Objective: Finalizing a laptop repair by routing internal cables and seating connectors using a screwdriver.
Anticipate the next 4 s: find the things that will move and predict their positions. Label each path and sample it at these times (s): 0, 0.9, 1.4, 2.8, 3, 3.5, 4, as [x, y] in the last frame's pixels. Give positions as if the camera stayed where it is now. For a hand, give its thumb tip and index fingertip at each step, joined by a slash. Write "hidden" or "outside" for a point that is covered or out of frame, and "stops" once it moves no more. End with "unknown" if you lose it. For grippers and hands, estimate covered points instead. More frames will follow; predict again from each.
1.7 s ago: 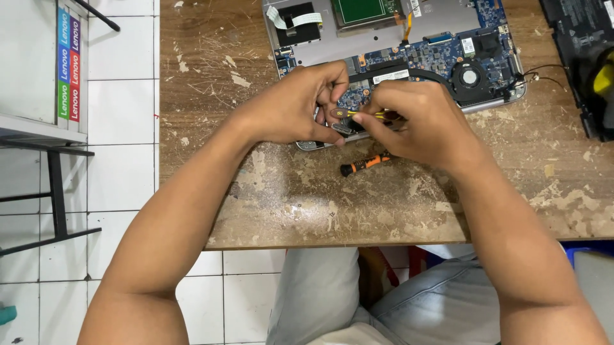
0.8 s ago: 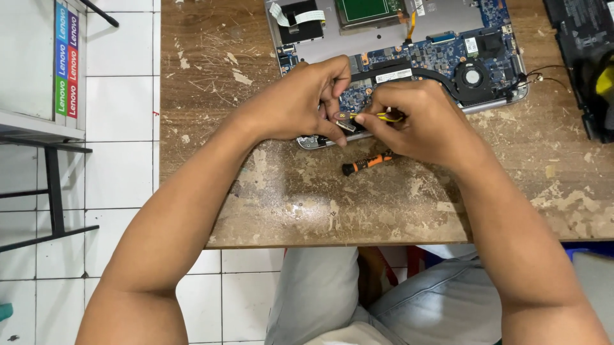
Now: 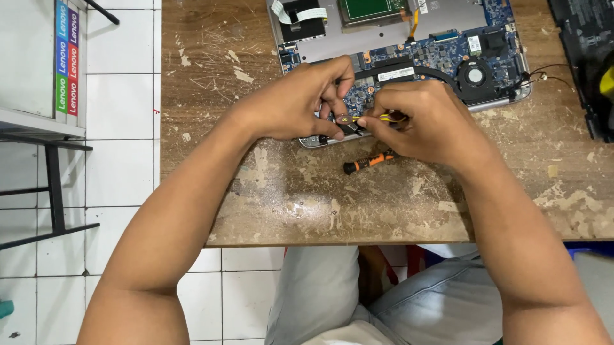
yellow and red toothbrush: [388, 118] [389, 119] [403, 108] [391, 118] [382, 118] [403, 107] [392, 124]
right hand: [365, 120]/[381, 125] [363, 128]/[381, 129] [379, 114]/[399, 117] [367, 127]/[392, 129] [357, 122]/[375, 124] [376, 116]/[395, 116] [368, 136]/[393, 137]

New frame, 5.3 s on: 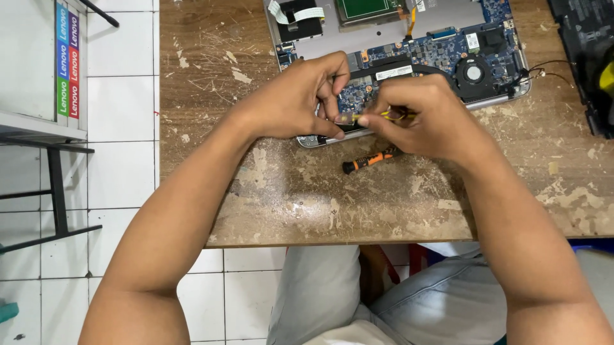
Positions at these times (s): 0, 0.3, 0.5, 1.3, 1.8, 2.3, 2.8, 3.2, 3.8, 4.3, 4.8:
yellow and red toothbrush: [389, 115] [393, 111] [389, 108] [398, 104] [389, 117] [386, 116] [388, 119] [384, 126] [390, 178] [388, 179] [396, 177]
left hand: [340, 140]/[338, 100] [339, 141]/[336, 101] [340, 142]/[337, 100] [337, 142]/[333, 107] [339, 128]/[336, 112] [336, 122]/[343, 109] [344, 111]/[344, 102] [335, 108]/[349, 104] [332, 114]/[347, 109] [326, 116]/[344, 110] [344, 92]/[350, 89]
right hand: [359, 122]/[377, 124] [362, 118]/[384, 120] [363, 114]/[382, 116] [370, 111]/[389, 111] [364, 123]/[378, 121] [363, 121]/[377, 119] [367, 127]/[385, 126] [366, 125]/[383, 129] [359, 126]/[376, 135] [356, 133]/[373, 142] [364, 129]/[379, 140]

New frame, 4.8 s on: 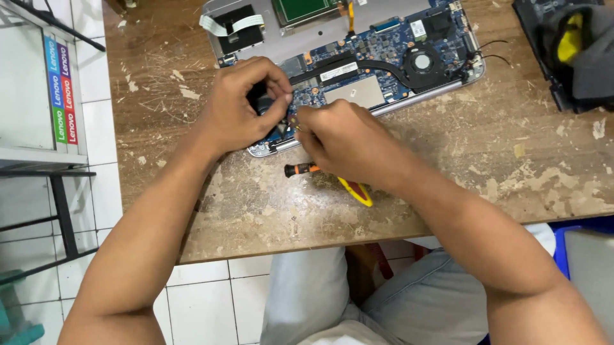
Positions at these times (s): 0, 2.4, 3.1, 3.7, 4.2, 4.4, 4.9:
yellow and red toothbrush: [343, 179] [342, 186] [334, 178] [347, 105] [348, 101] [338, 101] [336, 92]
right hand: [307, 133]/[321, 143] [313, 143]/[316, 154] [299, 131]/[314, 141] [327, 108]/[345, 111] [309, 118]/[328, 116] [307, 111]/[329, 107] [303, 110]/[324, 104]

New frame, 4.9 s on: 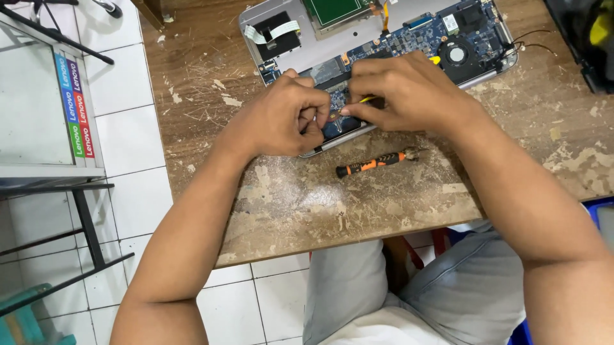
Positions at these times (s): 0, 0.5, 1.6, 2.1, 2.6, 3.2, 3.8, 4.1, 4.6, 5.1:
yellow and red toothbrush: [376, 95] [381, 109] [379, 105] [374, 130] [387, 174] [377, 171] [373, 170] [375, 168] [382, 173] [377, 167]
left hand: [319, 138]/[315, 134] [319, 134]/[322, 130] [315, 129]/[326, 121] [314, 127]/[330, 121] [315, 126]/[328, 122] [311, 129]/[331, 120] stops
right hand: [345, 115]/[364, 106] [349, 118]/[367, 112] [353, 115]/[366, 108] [357, 125]/[360, 130] [358, 137]/[364, 139] [353, 133]/[352, 140] [353, 132]/[351, 139] [354, 132]/[350, 139] [359, 140]/[357, 148] [357, 133]/[355, 142]

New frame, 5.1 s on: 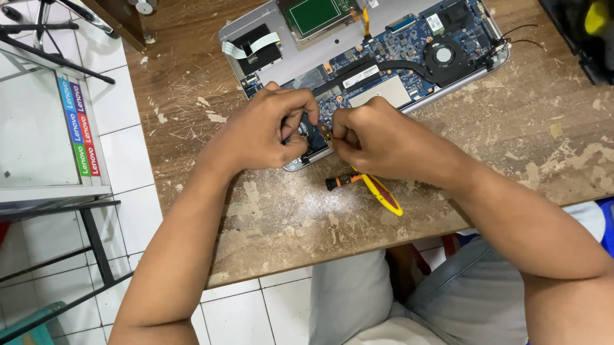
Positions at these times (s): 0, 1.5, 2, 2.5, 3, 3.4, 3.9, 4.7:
left hand: [291, 145]/[314, 130] [306, 111]/[317, 109] [311, 93]/[322, 89] [315, 90]/[319, 86] [313, 80]/[326, 85] [312, 87]/[326, 91] [309, 146]/[339, 108] [312, 149]/[342, 105]
right hand: [344, 144]/[343, 153] [339, 144]/[347, 150] [338, 147]/[353, 150] [343, 151]/[359, 155] [344, 145]/[353, 157] [343, 149]/[359, 160] [337, 150]/[350, 158] [339, 147]/[349, 159]

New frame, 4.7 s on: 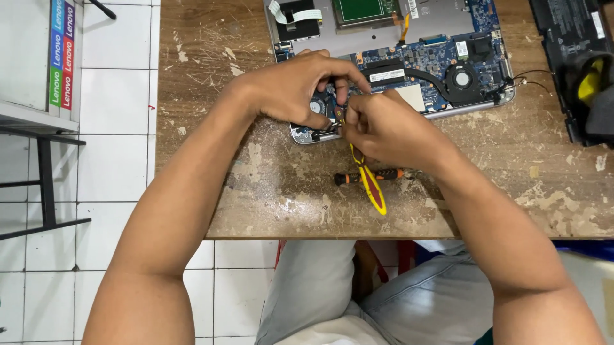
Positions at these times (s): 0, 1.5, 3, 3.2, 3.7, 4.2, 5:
yellow and red toothbrush: [364, 170] [370, 175] [388, 107] [383, 104] [376, 115] stops
left hand: [326, 127]/[366, 93] [328, 111]/[364, 91] [345, 121]/[360, 92] [333, 116]/[363, 85] [340, 130]/[356, 99] [323, 139]/[327, 130] [348, 123]/[332, 108]
right hand: [351, 132]/[359, 144] [346, 140]/[367, 147] [357, 122]/[363, 120] [355, 115]/[359, 105] [357, 128]/[370, 118] [354, 125]/[372, 116] [355, 123]/[367, 115]

